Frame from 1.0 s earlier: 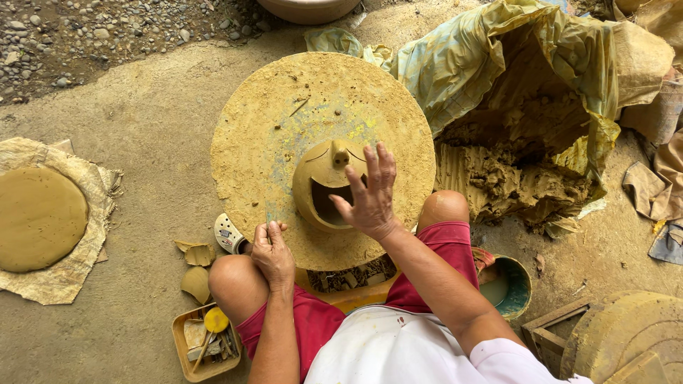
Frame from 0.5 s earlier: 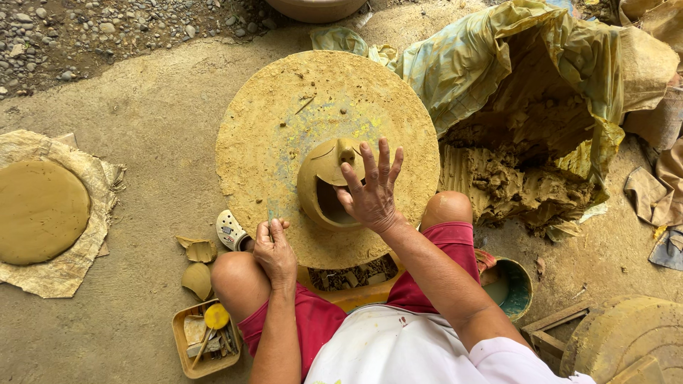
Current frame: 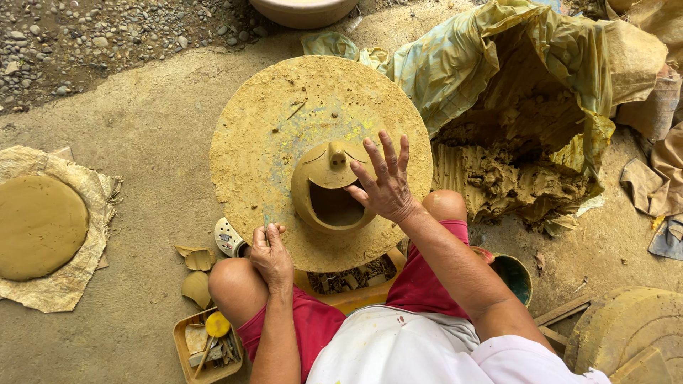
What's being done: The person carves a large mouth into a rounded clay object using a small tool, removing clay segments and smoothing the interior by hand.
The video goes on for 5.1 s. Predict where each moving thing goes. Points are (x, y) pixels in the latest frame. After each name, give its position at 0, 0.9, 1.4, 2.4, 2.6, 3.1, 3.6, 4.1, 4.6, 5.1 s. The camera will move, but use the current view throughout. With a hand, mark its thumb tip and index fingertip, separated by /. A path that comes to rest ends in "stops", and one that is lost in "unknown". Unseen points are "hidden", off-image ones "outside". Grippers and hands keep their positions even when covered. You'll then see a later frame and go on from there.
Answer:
round clay pot with a face: (335, 187) (335, 187) (335, 187) (347, 176) (350, 174) (352, 170) stops
small metal carving blade: (268, 217) (354, 266) (335, 246) (345, 202) (340, 197) (338, 194) (340, 187) (341, 186) (339, 186) (336, 215)
left hand: (271, 225)/(277, 227) (357, 271)/(347, 278) (341, 249)/(330, 242) (302, 240)/(271, 200) (306, 246)/(277, 202) (312, 245)/(267, 200) (313, 243)/(271, 201) (314, 242)/(275, 201) (313, 243)/(275, 201) (325, 220)/(323, 211)
right hand: (345, 190)/(350, 164) (366, 263)/(353, 253) (345, 244)/(340, 239) (353, 216)/(349, 201) (346, 209)/(344, 198) (342, 203)/(341, 194) (343, 193)/(341, 186) (349, 193)/(349, 189) (341, 189)/(341, 187) (351, 227)/(351, 221)

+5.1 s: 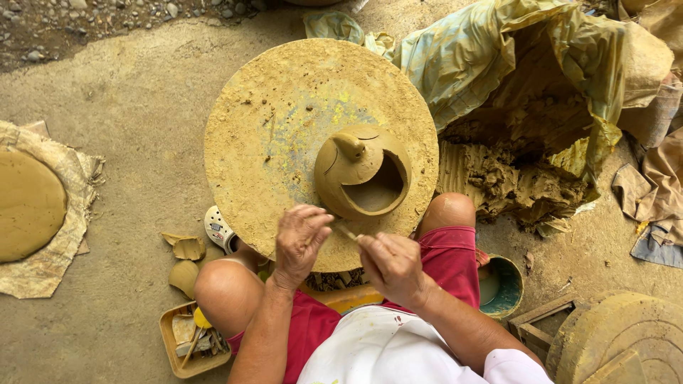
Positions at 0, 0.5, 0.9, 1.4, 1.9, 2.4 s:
round clay pot with a face: (363, 172) (363, 172) (363, 172) (359, 175) (354, 185) (350, 190)
round pottery turntable: (321, 155) (321, 155) (321, 155) (330, 154) (334, 166) (336, 168)
small metal carving blade: (346, 231) (402, 218) (375, 237) (352, 253) (354, 274) (359, 265)
left hand: (330, 230)/(329, 220) (310, 225)/(302, 235) (351, 231)/(311, 186) (316, 200)/(304, 176) (318, 205)/(305, 188) (307, 203)/(297, 186)
right hand: (361, 245)/(363, 240) (418, 220)/(414, 225) (382, 250)/(379, 256) (371, 251)/(367, 252) (371, 264)/(366, 265) (373, 257)/(371, 261)

